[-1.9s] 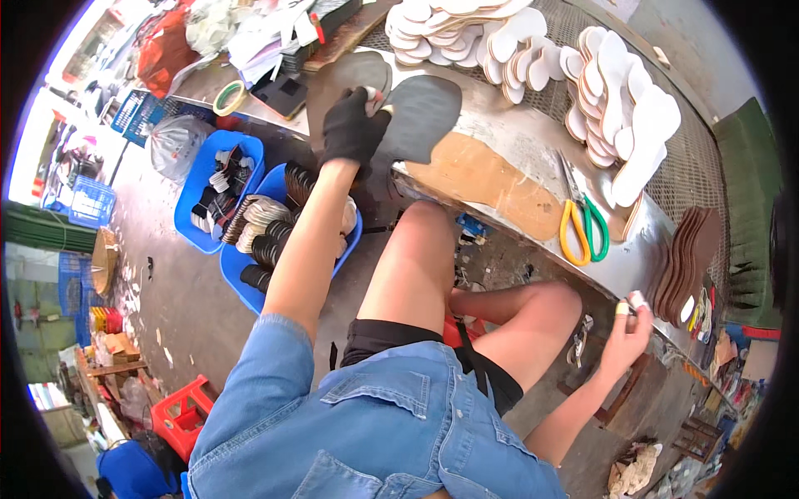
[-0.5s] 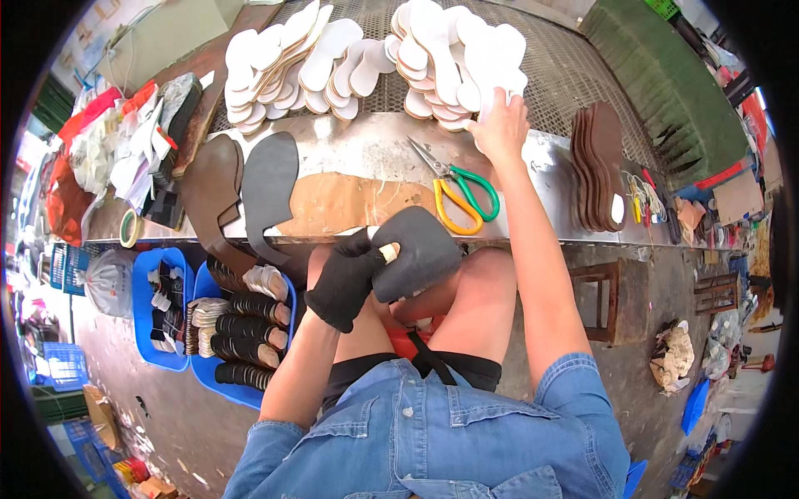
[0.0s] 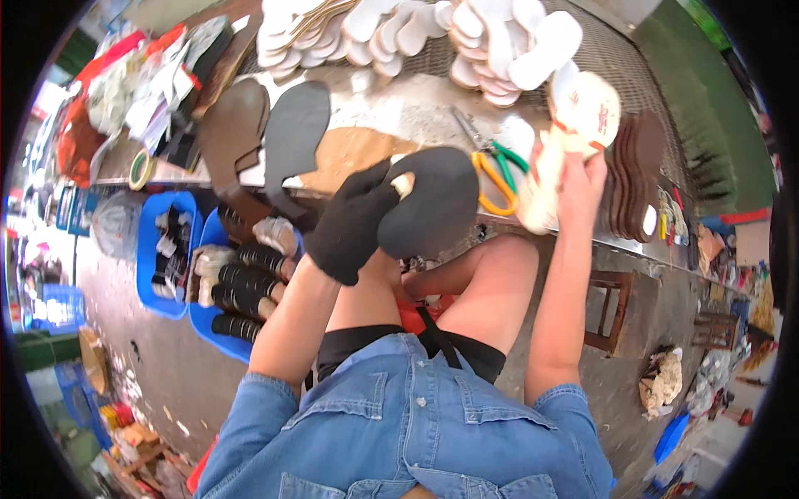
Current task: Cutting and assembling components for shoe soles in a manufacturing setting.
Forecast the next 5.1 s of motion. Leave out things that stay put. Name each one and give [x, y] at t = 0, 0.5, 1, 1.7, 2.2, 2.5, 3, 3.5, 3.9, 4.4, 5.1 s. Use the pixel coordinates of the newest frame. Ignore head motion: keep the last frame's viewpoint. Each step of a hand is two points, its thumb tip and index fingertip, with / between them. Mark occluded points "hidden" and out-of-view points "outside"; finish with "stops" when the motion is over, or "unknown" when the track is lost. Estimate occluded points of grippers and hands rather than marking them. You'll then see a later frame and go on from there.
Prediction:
brown leather cover piece with dark grey backing: [433, 200] [413, 170] [424, 150] [388, 128] [383, 142] [407, 166] [405, 205] [454, 185] [456, 189] [457, 200] [512, 190]
cream insole board with red print and white top: [568, 143] [451, 234] [436, 227] [454, 159] [439, 158] [457, 193] [450, 209] [482, 202] [481, 212] [479, 218] [463, 210]
left hand: [408, 179]/[422, 173] [385, 163]/[401, 155] [389, 166]/[414, 173] [420, 202]/[436, 175] [420, 203]/[431, 185] [437, 241]/[443, 219] [412, 154]/[456, 145] [437, 242]/[427, 231] [446, 252]/[429, 229] [451, 248]/[444, 245] [426, 176]/[438, 166]
right hand: [569, 138]/[562, 130] [472, 263]/[462, 230] [446, 257]/[446, 224] [495, 226]/[478, 206] [460, 235]/[462, 230] [495, 214]/[483, 175] [462, 247]/[456, 213] [513, 210]/[504, 183] [513, 218]/[501, 188] [510, 225]/[497, 190] [469, 238]/[469, 200]

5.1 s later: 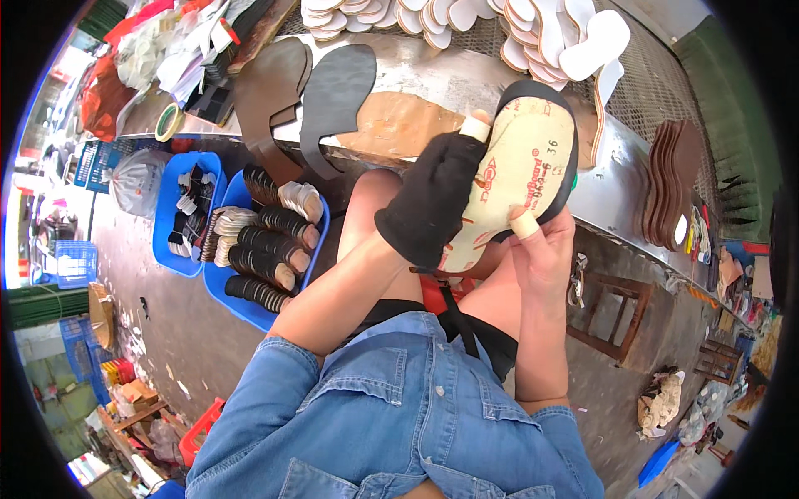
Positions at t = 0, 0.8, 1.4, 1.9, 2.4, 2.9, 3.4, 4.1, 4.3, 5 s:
brown leather cover piece with dark grey backing: [564, 168] [543, 137] [548, 152] [550, 153] [528, 202] [517, 193] [506, 241] [524, 270] [507, 261] [498, 189]
cream insole board with red print and white top: [514, 181] [490, 138] [492, 162] [516, 149] [497, 184] [495, 183] [487, 218] [498, 242] [473, 225] [450, 112]
left hand: [481, 141]/[490, 135] [445, 113]/[458, 103] [472, 187]/[470, 170] [491, 192]/[484, 175] [488, 201]/[494, 179] [480, 181]/[485, 147] [476, 237]/[501, 152] [456, 265]/[503, 186] [434, 222]/[490, 167] [447, 126]/[458, 110]
right hand: [518, 211]/[519, 173] [503, 216]/[511, 176] [617, 171]/[625, 158] [512, 202]/[524, 204] [540, 164]/[505, 186] [503, 220]/[493, 205] [546, 189]/[577, 152] [601, 208]/[613, 187] [567, 200]/[574, 179] [546, 193]/[551, 176]

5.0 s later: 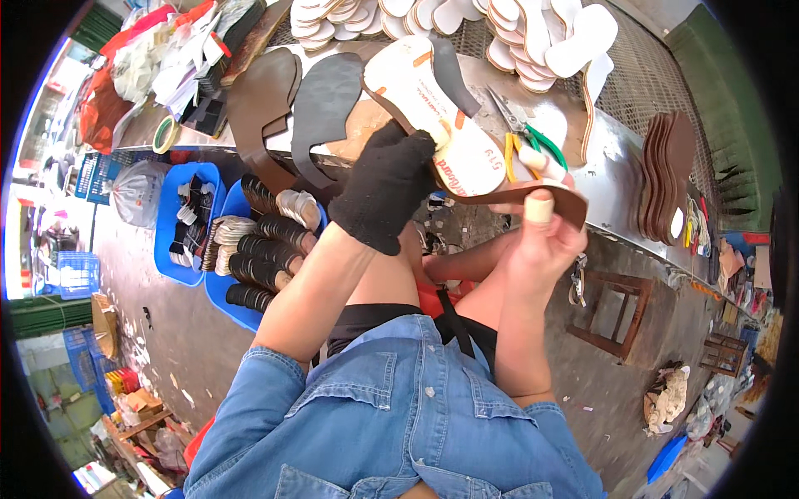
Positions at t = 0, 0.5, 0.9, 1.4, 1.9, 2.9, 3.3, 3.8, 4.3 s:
brown leather cover piece with dark grey backing: [481, 193] [492, 131] [490, 173] [504, 211] [472, 240] [487, 240] [485, 234] [472, 235] [483, 195]
cream insole board with red print and white top: [431, 119] [446, 139] [450, 171] [507, 134] [487, 141] [503, 155] [496, 147] [489, 139] [502, 95]
left hand: [428, 132]/[441, 116] [444, 184]/[451, 148] [434, 201]/[459, 178] [508, 202]/[501, 161] [476, 158]/[478, 154] [491, 193]/[493, 159] [475, 176]/[485, 156] [488, 176]/[486, 159] [467, 187]/[467, 173]
right hand: [529, 195]/[535, 177] [509, 194]/[515, 182] [511, 196]/[523, 176] [527, 175]/[542, 161] [506, 201]/[512, 190] [530, 191]/[527, 187] [511, 179]/[509, 160] [508, 189]/[512, 178] [492, 199]/[507, 163]

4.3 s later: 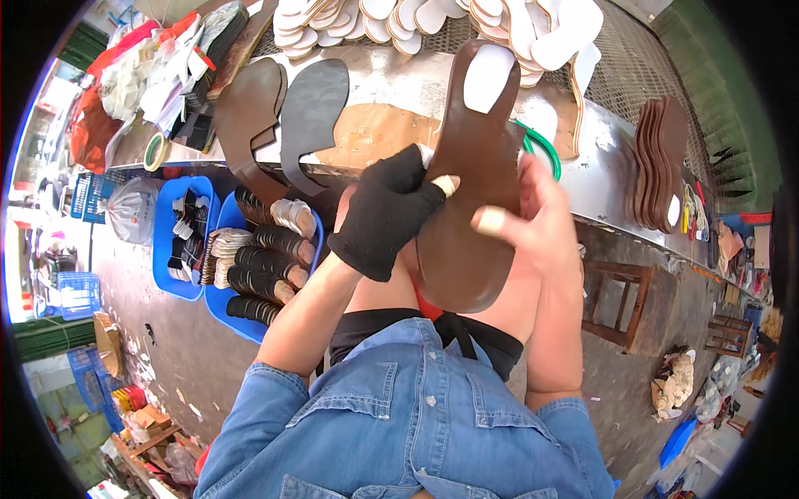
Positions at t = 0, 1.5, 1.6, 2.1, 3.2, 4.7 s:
brown leather cover piece with dark grey backing: [472, 193] [456, 204] [451, 210] [395, 273] [337, 238] [295, 236]
cream insole board with red print and white top: [484, 90] [459, 113] [455, 122] [484, 215] [423, 189] [383, 244]
scissors with yellow and green handles: [534, 146] [534, 146] [534, 146] [534, 146] [534, 146] [467, 288]
left hand: [455, 187]/[455, 173] [447, 186]/[443, 156] [445, 173]/[441, 150] [445, 195]/[455, 185] [436, 212]/[438, 165] [383, 267]/[393, 216]
right hand: [481, 198]/[495, 159] [469, 211]/[472, 187] [462, 220]/[466, 197] [498, 174]/[489, 185] [503, 176]/[493, 161] [479, 315]/[495, 287]

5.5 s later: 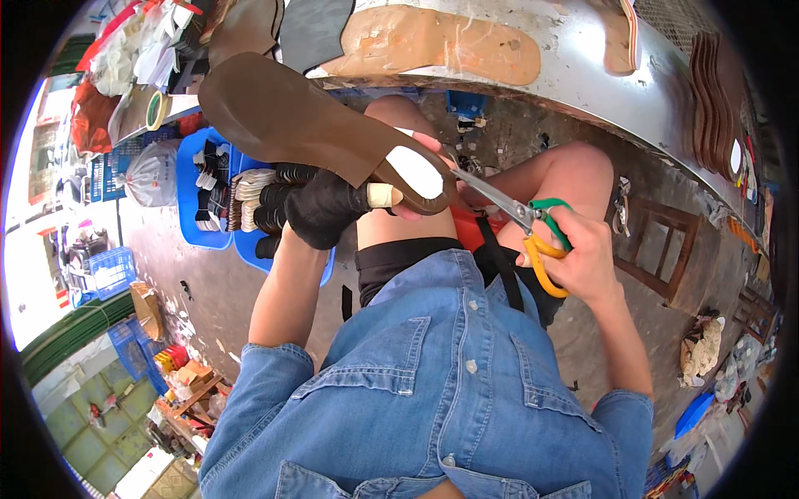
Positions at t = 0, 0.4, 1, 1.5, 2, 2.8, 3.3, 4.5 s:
brown leather cover piece with dark grey backing: [318, 128] [312, 148] [293, 121] [313, 135] [485, 80] [562, 66] [517, 72] [466, 11]
cream insole board with red print and white top: [409, 168] [419, 154] [422, 114] [436, 109] [532, 198] [591, 62] [548, 63] outside
scissors with yellow and green handles: [527, 221] [537, 216] [538, 190] [578, 74] [632, 46] stops
left hand: [402, 198]/[435, 147] [420, 193]/[434, 114] [424, 141]/[430, 92] [408, 86]/[449, 69] [460, 161]/[496, 142] [534, 68]/[506, 37] [538, 63]/[536, 57] [524, 59]/[510, 35]
right hand: [519, 259]/[544, 223] [525, 256]/[552, 223] [536, 223]/[558, 195] [585, 92]/[609, 81] [529, 87]/[526, 99] [612, 75]/[595, 47] [571, 77]/[542, 51] [537, 102]/[554, 60]

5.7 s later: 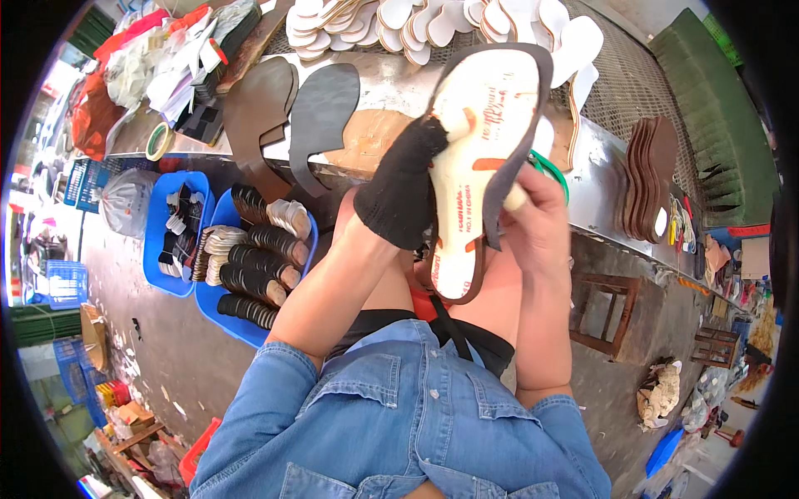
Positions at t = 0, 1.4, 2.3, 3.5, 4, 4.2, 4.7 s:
brown leather cover piece with dark grey backing: [512, 168] [489, 179] [478, 205] [477, 182] [526, 169] [510, 142] [501, 160]
cream insole board with red print and white top: [474, 168] [478, 156] [472, 180] [449, 186] [476, 192] [478, 190] [460, 182]
left hand: [445, 120]/[478, 111] [458, 196]/[454, 106] [454, 219]/[455, 147] [432, 142]/[446, 135] [466, 178]/[465, 161] [475, 185]/[465, 162] [454, 168]/[449, 147]
right hand: [499, 186]/[483, 165] [530, 181]/[541, 170] [512, 216]/[523, 209] [454, 223]/[461, 211] [531, 171]/[499, 155] [519, 157]/[496, 163] [494, 174]/[489, 186]

